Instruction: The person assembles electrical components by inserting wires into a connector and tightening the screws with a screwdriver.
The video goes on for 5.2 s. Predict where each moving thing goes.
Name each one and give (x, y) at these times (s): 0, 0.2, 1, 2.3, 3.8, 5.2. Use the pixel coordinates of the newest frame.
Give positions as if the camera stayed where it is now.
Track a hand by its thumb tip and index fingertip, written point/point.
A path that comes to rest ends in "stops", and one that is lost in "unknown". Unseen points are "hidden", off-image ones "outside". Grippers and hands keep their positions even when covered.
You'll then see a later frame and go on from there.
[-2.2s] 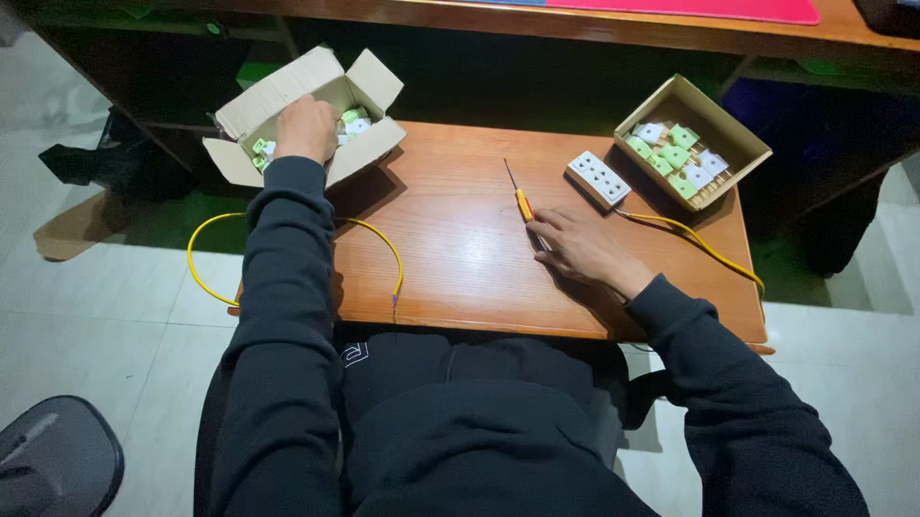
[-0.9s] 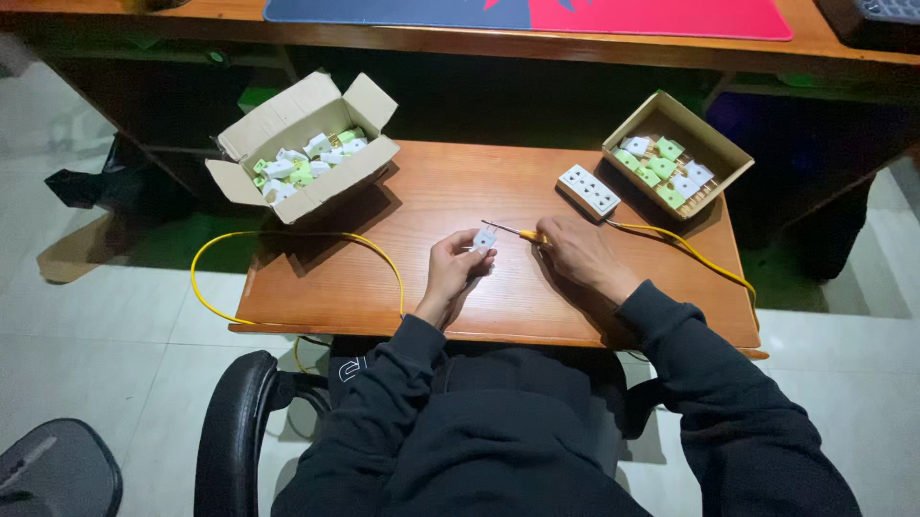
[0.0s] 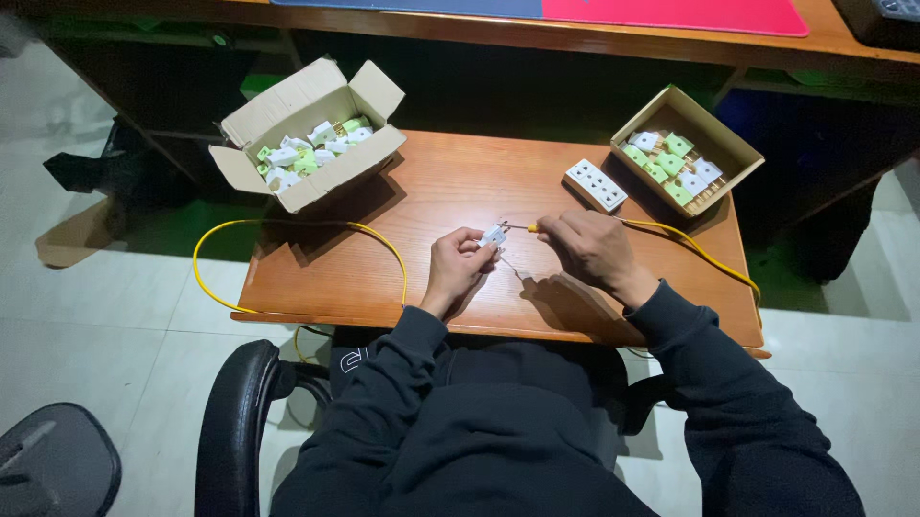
yellow-handled screwdriver: (539, 228) (537, 233) (534, 245) (536, 246) (532, 242) (530, 253)
right hand: (539, 234)/(543, 228) (533, 238)/(538, 231) (535, 246)/(536, 242) (520, 244)/(513, 234) (529, 243)/(526, 236) (525, 257)/(518, 250)

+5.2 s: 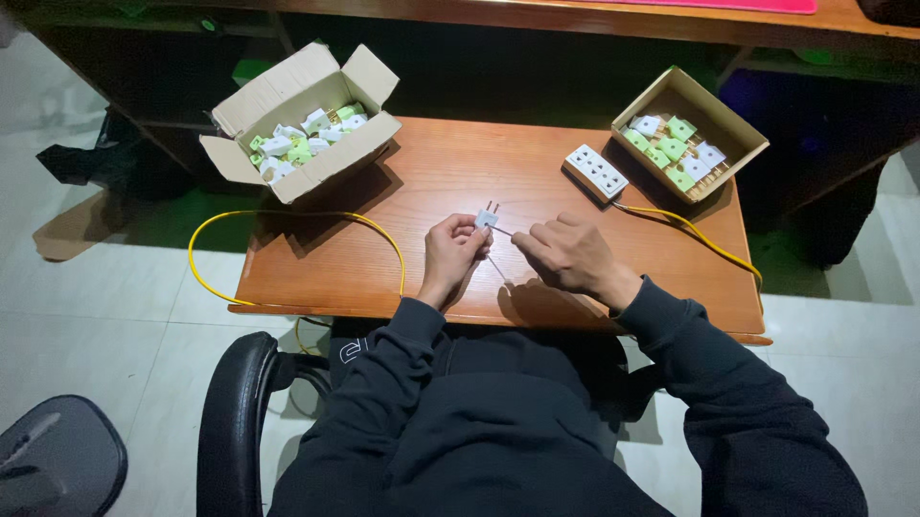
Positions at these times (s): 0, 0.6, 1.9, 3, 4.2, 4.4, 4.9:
left hand: (488, 229)/(482, 221) (491, 234)/(484, 224) (394, 254)/(399, 246) (452, 235)/(451, 220) (484, 235)/(485, 229) (492, 244)/(485, 233) (492, 245)/(487, 238)
right hand: (524, 245)/(517, 238) (515, 243)/(512, 230) (521, 230)/(528, 232) (518, 238)/(523, 235) (518, 242)/(519, 230) (523, 236)/(523, 239) (504, 253)/(507, 253)

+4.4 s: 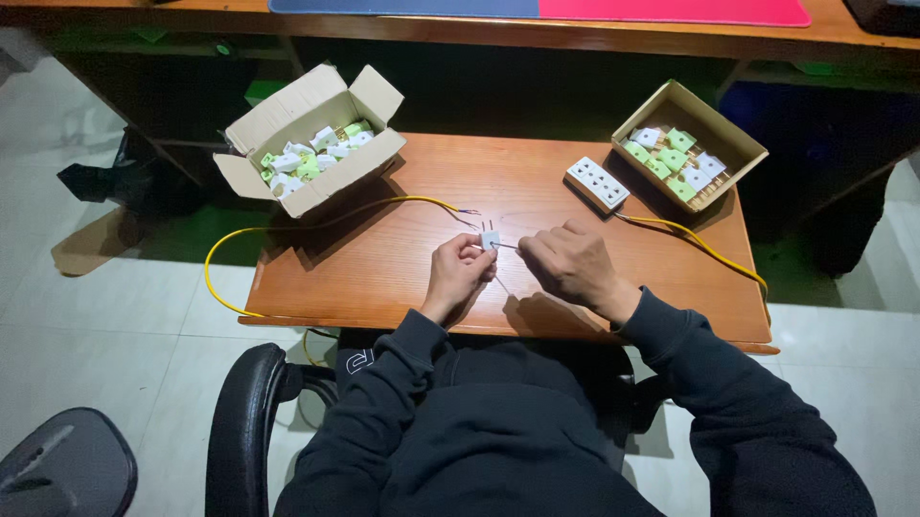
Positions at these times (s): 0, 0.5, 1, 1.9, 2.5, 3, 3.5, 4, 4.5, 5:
yellow-handled screwdriver: (535, 250) (528, 261) (532, 255) (537, 243) (538, 230) (536, 238) stops
right hand: (526, 246)/(526, 249) (507, 263)/(510, 264) (518, 254)/(520, 251) (530, 242)/(527, 224) (534, 236)/(528, 214) (523, 249)/(515, 220) (529, 239)/(518, 220) (525, 243)/(518, 225) (520, 254)/(516, 226) (530, 246)/(513, 218)

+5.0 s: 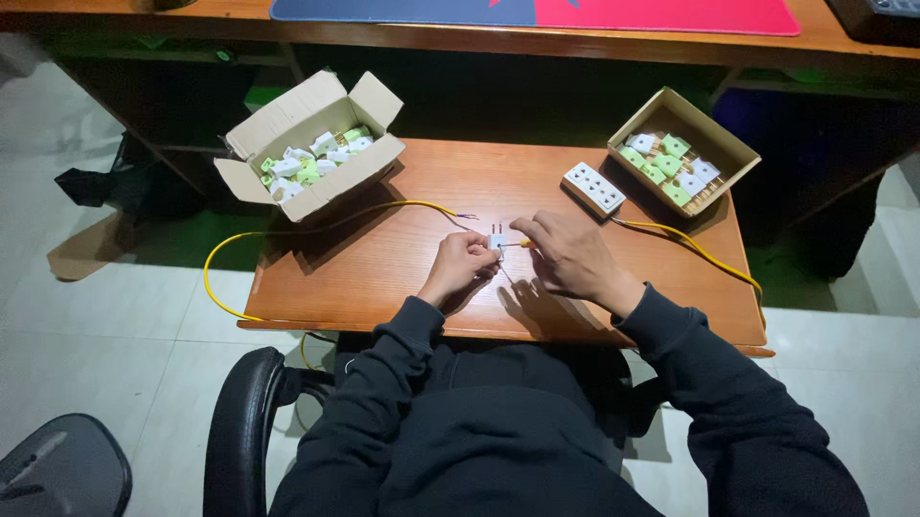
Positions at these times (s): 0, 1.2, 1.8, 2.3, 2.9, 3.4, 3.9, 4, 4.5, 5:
yellow-handled screwdriver: (533, 244) (534, 241) (545, 230) (536, 236) stops
left hand: (503, 258)/(499, 252) (505, 257)/(501, 252) (503, 251)/(499, 248) (502, 250)/(499, 246) (507, 255)/(500, 255) (509, 251)/(500, 250) (496, 242)/(498, 237) (496, 237)/(498, 235) stops
right hand: (529, 250)/(513, 222) (530, 247)/(511, 219) (541, 230)/(529, 210) (530, 256)/(536, 243) (506, 271)/(502, 233) (509, 262)/(506, 235) (507, 259)/(510, 230) (506, 255)/(509, 223) (500, 262)/(498, 229) (521, 253)/(520, 225)

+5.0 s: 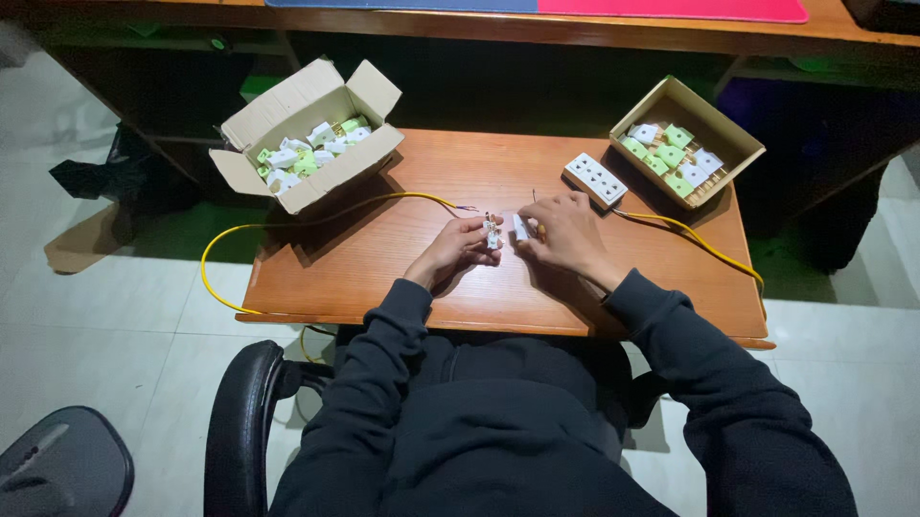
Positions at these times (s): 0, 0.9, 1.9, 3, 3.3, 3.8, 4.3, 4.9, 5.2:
white plug body: (493, 237) (491, 248) (496, 240) (495, 249) (489, 252) (480, 256) (471, 261) stops
metal plug pin: hidden hidden hidden hidden (495, 245) (495, 239) (486, 229) stops
left hand: (491, 229)/(503, 221) (497, 237)/(508, 238) (499, 238)/(511, 236) (503, 253)/(504, 235) (496, 251)/(498, 249) (488, 244)/(492, 239) (485, 234)/(484, 223) (478, 227)/(480, 219) (485, 233)/(486, 225)
right hand: (522, 246)/(521, 217) (505, 251)/(493, 225) (514, 235)/(508, 232) (503, 247)/(509, 241) (508, 248)/(508, 249) (519, 235)/(516, 217) (535, 238)/(532, 208) (537, 231)/(530, 229) (524, 238)/(518, 236)

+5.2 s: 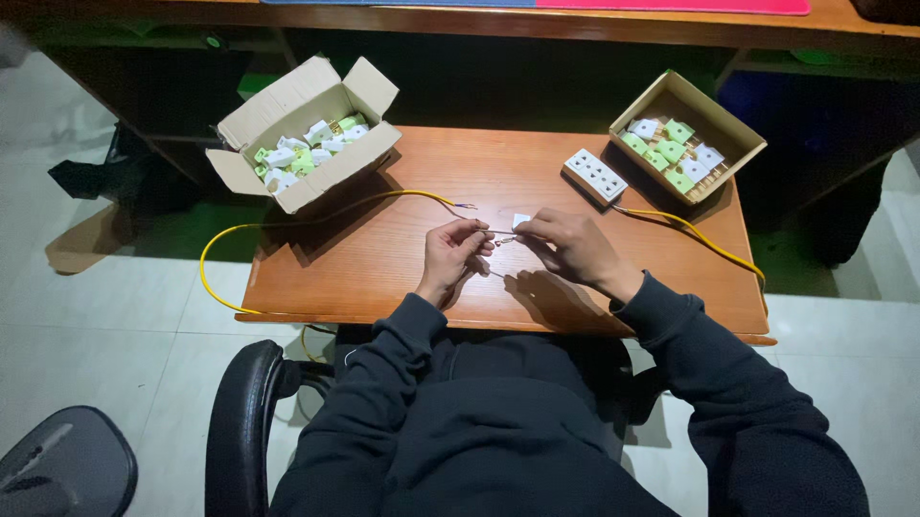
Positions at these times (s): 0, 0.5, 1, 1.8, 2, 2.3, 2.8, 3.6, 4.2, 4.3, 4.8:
right hand: (523, 236)/(517, 234) (531, 231)/(524, 231) (530, 233)/(524, 232) (530, 224)/(523, 221) (547, 208)/(529, 200) (551, 196)/(544, 185) (552, 197)/(537, 196) (539, 205)/(528, 204) (538, 209)/(531, 203) (534, 213)/(528, 195) (531, 218)/(529, 194)

